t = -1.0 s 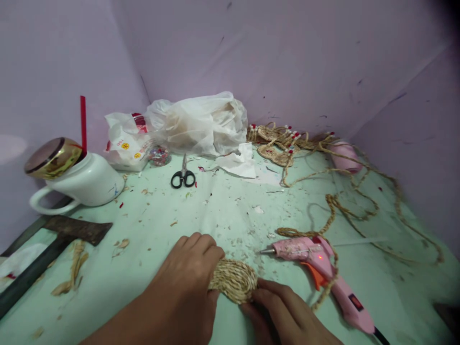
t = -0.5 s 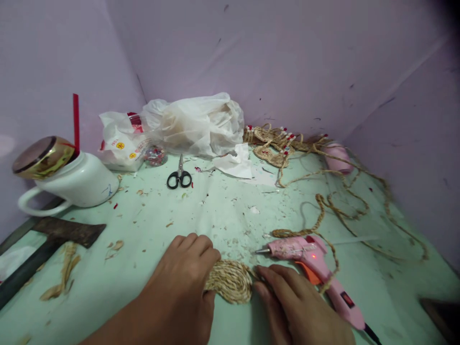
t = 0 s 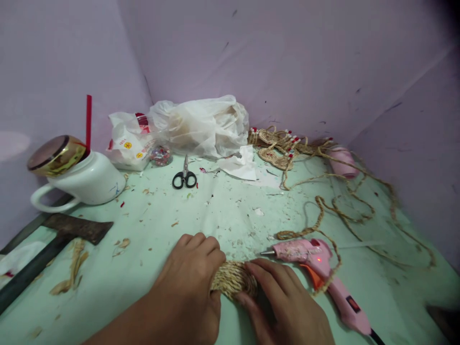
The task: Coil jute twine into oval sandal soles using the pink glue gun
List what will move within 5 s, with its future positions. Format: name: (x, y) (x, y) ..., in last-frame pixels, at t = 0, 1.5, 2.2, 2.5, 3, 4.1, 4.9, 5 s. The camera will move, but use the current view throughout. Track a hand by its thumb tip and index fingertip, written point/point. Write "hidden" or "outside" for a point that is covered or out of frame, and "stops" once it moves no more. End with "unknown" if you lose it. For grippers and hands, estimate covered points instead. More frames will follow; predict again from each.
coiled jute sandal sole: (231, 279) (240, 309) (242, 301) (244, 299) (243, 301) (252, 311) (255, 315) (255, 316)
loose braided jute twine: (320, 220) (327, 225) (318, 219) (317, 218) (320, 220) (327, 224) (332, 223) (332, 222)
left hand: (209, 294)/(221, 282) (230, 330)/(240, 303) (226, 318)/(236, 305) (229, 322)/(238, 313) (231, 328)/(241, 311) stops
right hand: (244, 290)/(244, 266) (253, 327)/(249, 318) (249, 314)/(241, 309) (252, 316)/(243, 310) (257, 317)/(246, 311) outside/(294, 322) (294, 329)/(282, 301) (289, 328)/(286, 311)

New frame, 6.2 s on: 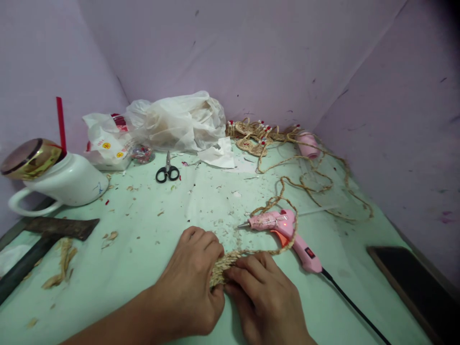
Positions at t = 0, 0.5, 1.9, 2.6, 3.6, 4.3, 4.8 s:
coiled jute sandal sole: (221, 270) (232, 275) (244, 284) (245, 281) (246, 285) stops
loose braided jute twine: (282, 191) (283, 192) (296, 195) stops
left hand: (216, 285)/(223, 271) (219, 285)/(225, 270) (226, 282)/(239, 272) (227, 282)/(239, 270) (228, 285)/(246, 270) (228, 286)/(245, 269) (229, 292)/(247, 276)
right hand: (234, 280)/(224, 280) (284, 262)/(282, 255) (271, 267)/(267, 276) (273, 283)/(255, 276) (271, 282)/(255, 272) (282, 285)/(255, 277) (281, 286)/(253, 275)

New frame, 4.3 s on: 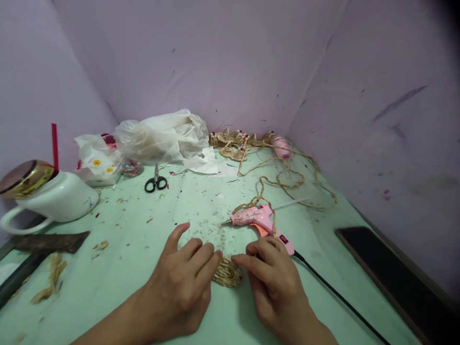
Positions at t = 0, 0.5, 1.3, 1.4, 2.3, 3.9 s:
coiled jute sandal sole: (226, 272) (226, 275) (220, 277) (220, 277) (220, 277) (204, 247)
left hand: (210, 275)/(225, 258) (211, 281)/(227, 264) (207, 289)/(217, 277) (206, 290)/(217, 277) (207, 287)/(215, 278) (191, 257)/(196, 237)
right hand: (256, 268)/(232, 262) (257, 270)/(232, 263) (229, 290)/(228, 268) (229, 291)/(228, 268) (231, 293)/(228, 260) (262, 286)/(263, 282)

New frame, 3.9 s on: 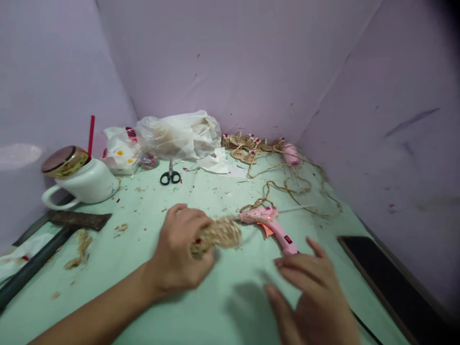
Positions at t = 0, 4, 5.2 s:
coiled jute sandal sole: (217, 236) (207, 217) (209, 220)
pink glue gun: (267, 218) (284, 226) (284, 226)
left hand: (205, 243)/(210, 226) (198, 222)/(204, 207) (198, 226)/(205, 210)
right hand: (269, 272)/(270, 268) (284, 242)/(275, 254) (283, 241)/(272, 248)

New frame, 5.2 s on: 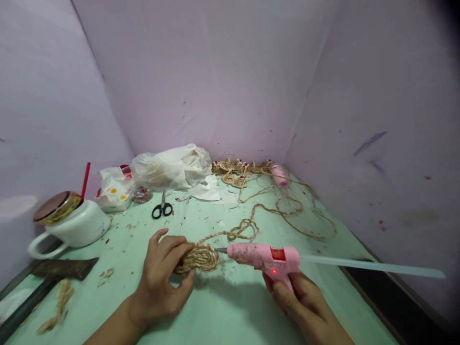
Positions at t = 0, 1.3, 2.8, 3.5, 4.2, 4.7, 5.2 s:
coiled jute sandal sole: (198, 259) (196, 253) (196, 253) (198, 252) (187, 240) (139, 231) (174, 250)
pink glue gun: (272, 261) (268, 264) (271, 261) (267, 265) (270, 256) (252, 236) (247, 198)
left hand: (187, 266)/(192, 248) (189, 259)/(192, 247) (191, 261)/(193, 250) (194, 260)/(195, 248) (186, 247)/(185, 240) (140, 236)/(135, 220) (165, 261)/(168, 246)
right hand: (273, 278)/(266, 287) (269, 283)/(262, 282) (271, 281)/(262, 281) (269, 284)/(261, 286) (271, 270)/(266, 283) (251, 241)/(259, 255) (247, 199)/(248, 196)

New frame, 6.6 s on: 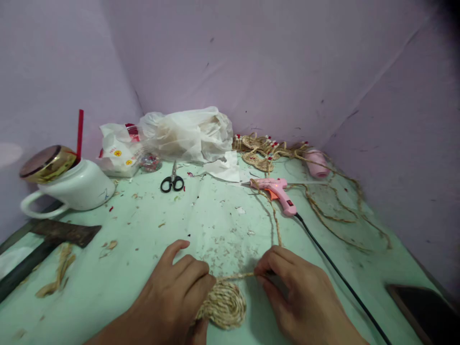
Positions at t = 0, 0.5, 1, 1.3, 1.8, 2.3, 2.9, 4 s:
coiled jute sandal sole: (221, 305) (220, 293) (218, 283) (217, 286) (217, 283) (211, 271) (213, 272) (208, 291)
loose braided jute twine: (277, 230) (270, 232) (273, 232) (277, 234) (273, 231) (274, 233) (263, 230) (258, 235)
left hand: (203, 303)/(215, 291) (200, 291)/(216, 278) (201, 288)/(215, 272) (203, 286)/(216, 269) (206, 286)/(216, 267) (202, 276)/(205, 262) (202, 280)/(203, 273) (193, 271)/(199, 283)
right hand: (269, 282)/(261, 284) (262, 283)/(259, 294) (260, 290)/(248, 293) (261, 286)/(250, 290) (258, 282)/(253, 288) (248, 278)/(238, 281) (241, 277)/(236, 282) (244, 291)/(233, 284)

